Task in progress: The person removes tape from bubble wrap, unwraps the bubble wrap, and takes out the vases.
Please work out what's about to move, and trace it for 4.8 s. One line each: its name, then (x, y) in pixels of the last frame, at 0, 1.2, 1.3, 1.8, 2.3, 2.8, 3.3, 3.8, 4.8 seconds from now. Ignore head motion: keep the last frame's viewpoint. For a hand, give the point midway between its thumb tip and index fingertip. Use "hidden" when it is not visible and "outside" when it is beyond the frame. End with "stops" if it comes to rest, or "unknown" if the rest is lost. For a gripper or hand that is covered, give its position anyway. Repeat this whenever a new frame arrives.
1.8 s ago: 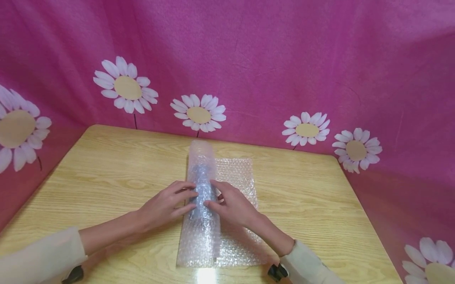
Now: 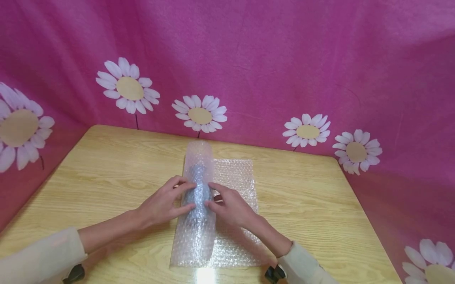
light blue ceramic vase: (199, 195) (189, 195) (190, 195) (192, 195) (192, 195) (189, 196) (186, 196) (181, 196) (180, 196)
left hand: (200, 194) (188, 194) (188, 193) (191, 191) (196, 192) (192, 193) (187, 193) (180, 193) (184, 191)
right hand: (210, 190) (199, 188) (200, 188) (203, 189) (202, 189) (200, 189) (195, 189) (189, 188) (190, 188)

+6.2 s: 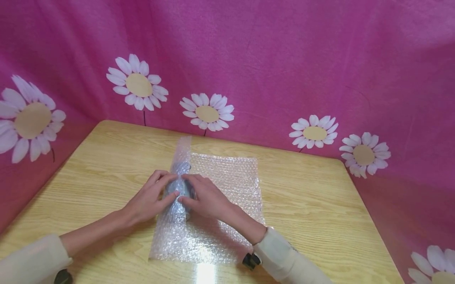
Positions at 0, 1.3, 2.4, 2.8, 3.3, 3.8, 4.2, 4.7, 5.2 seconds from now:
right hand: (185, 184) (215, 198) (227, 212) (227, 213) unknown

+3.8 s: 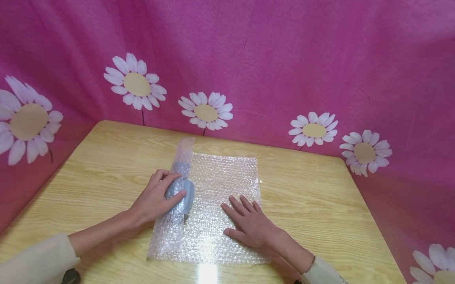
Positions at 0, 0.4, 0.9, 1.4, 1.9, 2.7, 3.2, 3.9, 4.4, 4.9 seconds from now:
light blue ceramic vase: (181, 192) (180, 192) (179, 192) (176, 192) (172, 192) stops
left hand: (189, 181) (188, 181) (186, 180) (181, 181) (174, 181) (170, 179) (166, 177) (155, 176) (152, 178) (150, 180)

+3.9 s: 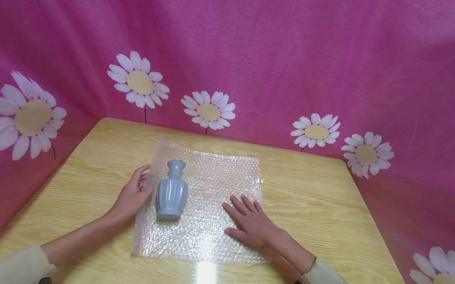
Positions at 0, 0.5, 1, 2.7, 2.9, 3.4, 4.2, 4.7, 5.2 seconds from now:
left hand: (157, 174) (154, 176) (152, 178) (155, 181) (155, 179) (156, 178) (162, 172) (174, 170) (182, 176)

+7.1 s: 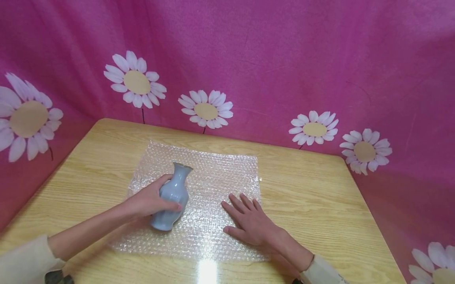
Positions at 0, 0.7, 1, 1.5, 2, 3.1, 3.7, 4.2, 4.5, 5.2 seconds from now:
light blue ceramic vase: (173, 197) (169, 191) (162, 177) (151, 159) (137, 149) (127, 140) (122, 135) (121, 134) (119, 134) (117, 135)
left hand: (184, 190) (181, 184) (173, 170) (160, 153) (147, 144) (136, 134) (132, 130) (130, 130) (128, 130) (126, 130)

